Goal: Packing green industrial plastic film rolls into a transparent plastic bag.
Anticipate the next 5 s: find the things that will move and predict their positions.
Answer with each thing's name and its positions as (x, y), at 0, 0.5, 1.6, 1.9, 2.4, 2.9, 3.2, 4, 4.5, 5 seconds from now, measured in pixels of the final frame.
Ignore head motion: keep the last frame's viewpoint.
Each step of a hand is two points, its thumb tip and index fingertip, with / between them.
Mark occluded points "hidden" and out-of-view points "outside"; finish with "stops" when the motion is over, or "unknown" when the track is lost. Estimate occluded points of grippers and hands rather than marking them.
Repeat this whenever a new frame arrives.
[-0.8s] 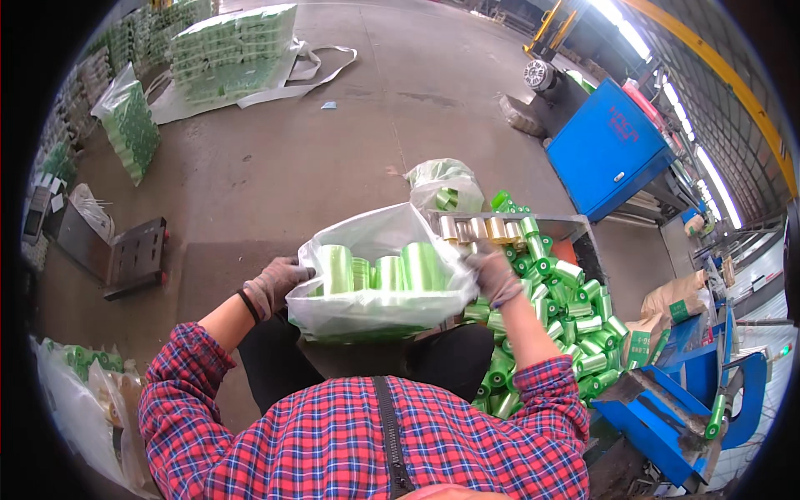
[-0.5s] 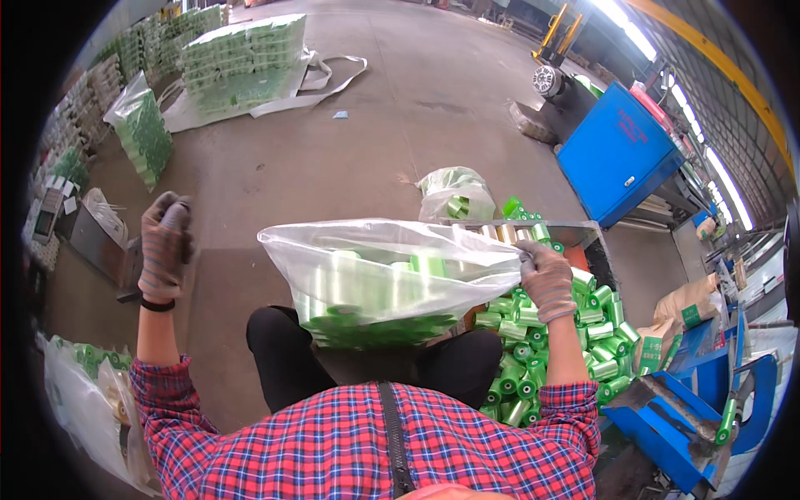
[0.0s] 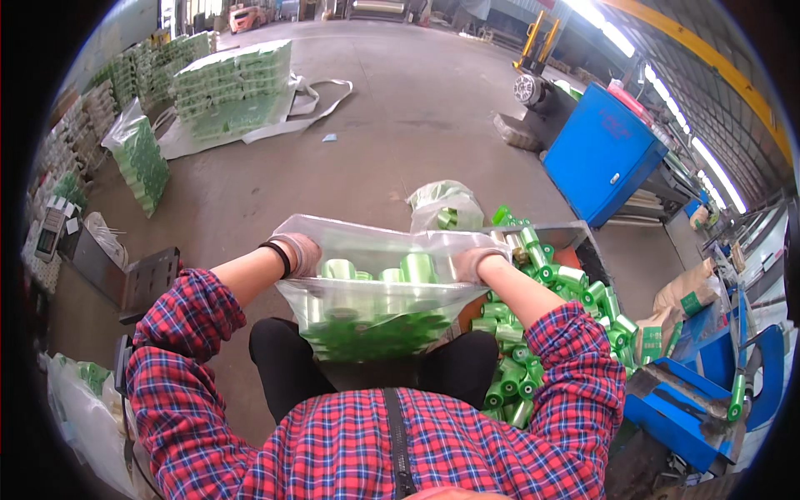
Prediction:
transparent plastic bag of green rolls: (379, 287) (376, 293) (396, 264) (396, 264) (360, 289) (375, 279) (375, 288) (375, 288) (370, 282) (377, 285)
green plastic film roll: hidden hidden hidden (510, 373) (480, 249) (337, 283) stops
green plastic film roll: hidden hidden hidden hidden hidden hidden (507, 368) (523, 339) (414, 278) (427, 282)
left hand: (310, 290)/(313, 254) (304, 303)/(323, 260) (375, 342)/(387, 317) (346, 296)/(366, 256) (346, 347)/(348, 340) (322, 339)/(324, 304) (198, 274)/(210, 257) (448, 349)/(461, 319) (421, 361)/(415, 353) (420, 309)/(420, 248)
right hand: (456, 285)/(458, 267) (453, 291)/(428, 256) (497, 386)/(509, 375) (507, 372)/(512, 375) (490, 276)/(469, 242) (450, 226)/(454, 226) (504, 360)/(517, 365) (537, 345)/(529, 332) (418, 304)/(410, 251) (451, 289)/(442, 256)

